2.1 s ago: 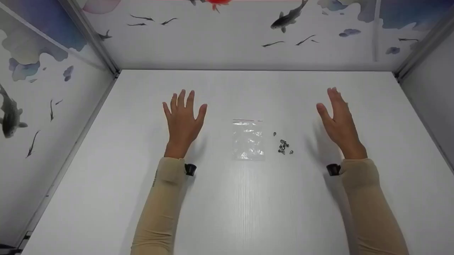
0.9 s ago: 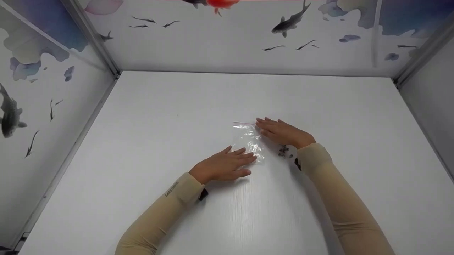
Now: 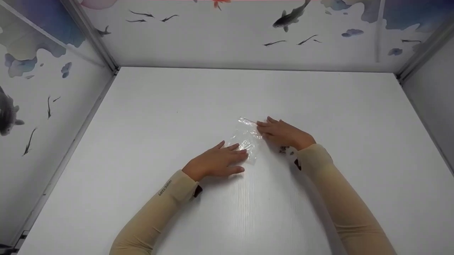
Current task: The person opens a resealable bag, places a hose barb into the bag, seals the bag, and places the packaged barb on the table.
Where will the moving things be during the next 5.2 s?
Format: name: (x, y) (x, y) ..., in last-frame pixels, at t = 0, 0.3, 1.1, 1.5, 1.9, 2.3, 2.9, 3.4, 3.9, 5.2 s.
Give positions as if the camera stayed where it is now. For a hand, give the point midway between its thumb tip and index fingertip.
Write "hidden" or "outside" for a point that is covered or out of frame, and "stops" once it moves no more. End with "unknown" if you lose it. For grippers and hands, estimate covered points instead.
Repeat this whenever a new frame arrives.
clear resealable plastic bag: (245, 140) (243, 139) (239, 135) (238, 133) (237, 134) (237, 134) (237, 133) (236, 131) stops
right hand: (262, 131) (264, 133) (267, 140) (263, 145) (260, 150) (259, 146) (268, 131) (268, 129) (266, 128) (255, 131)

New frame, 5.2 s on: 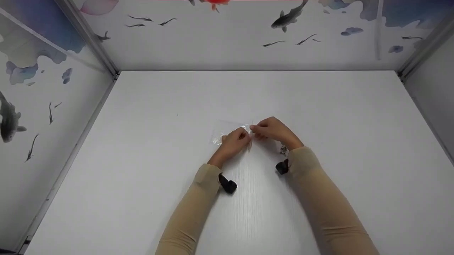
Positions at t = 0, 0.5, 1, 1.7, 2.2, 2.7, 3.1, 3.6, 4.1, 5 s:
clear resealable plastic bag: (233, 132) (234, 133) (235, 133) (235, 133) (234, 134) (234, 133) (235, 134) (236, 133) (240, 133) (244, 134)
left hand: (252, 138) (251, 137) (255, 140) (255, 139) (254, 139) (253, 138) (252, 139) (252, 135) (247, 132) (241, 135)
right hand: (255, 132) (255, 133) (256, 134) (257, 134) (256, 134) (256, 133) (258, 133) (259, 132) (261, 133) (265, 135)

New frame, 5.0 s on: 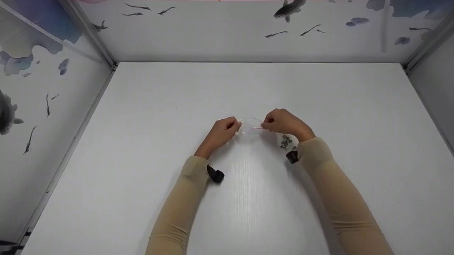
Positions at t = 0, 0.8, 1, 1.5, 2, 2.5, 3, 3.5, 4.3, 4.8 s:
left hand: (242, 128) (241, 132) (241, 132) (241, 131) (241, 127) (247, 124) (251, 126) (253, 129) stops

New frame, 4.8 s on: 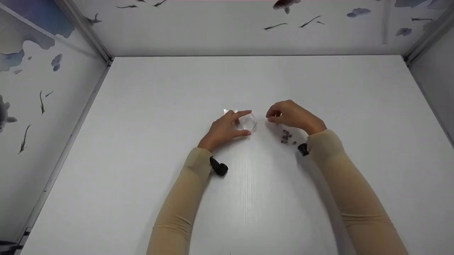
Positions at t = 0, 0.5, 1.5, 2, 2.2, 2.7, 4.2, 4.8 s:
small metal hose barb: hidden (276, 126) (277, 125) (277, 125) (276, 124) (273, 120) (251, 119) (251, 119)
right hand: (271, 121) (278, 126) (280, 127) (280, 126) (280, 126) (276, 123) (255, 121) (255, 120)

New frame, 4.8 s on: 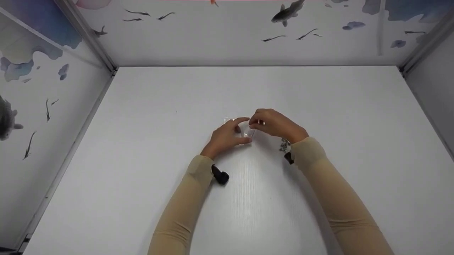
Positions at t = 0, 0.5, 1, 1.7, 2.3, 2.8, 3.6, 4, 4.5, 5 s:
small metal hose barb: (284, 139) (284, 139) (284, 139) (284, 139) (282, 140) (282, 139) (282, 140) (282, 139) (278, 135) (269, 129)
right hand: (254, 128) (257, 128) (274, 132) (285, 139) (285, 141) (285, 142) (284, 141) (285, 141) (281, 137) (273, 131)

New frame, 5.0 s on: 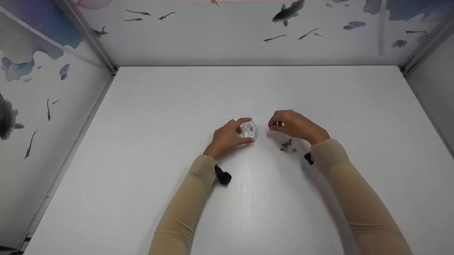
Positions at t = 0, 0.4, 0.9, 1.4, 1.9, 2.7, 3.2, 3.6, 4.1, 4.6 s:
small metal hose barb: (270, 129) (259, 127) (252, 130) stops
right hand: (273, 131) (263, 128) (255, 131) (259, 130) (260, 131) (267, 132) (287, 138) (291, 142) stops

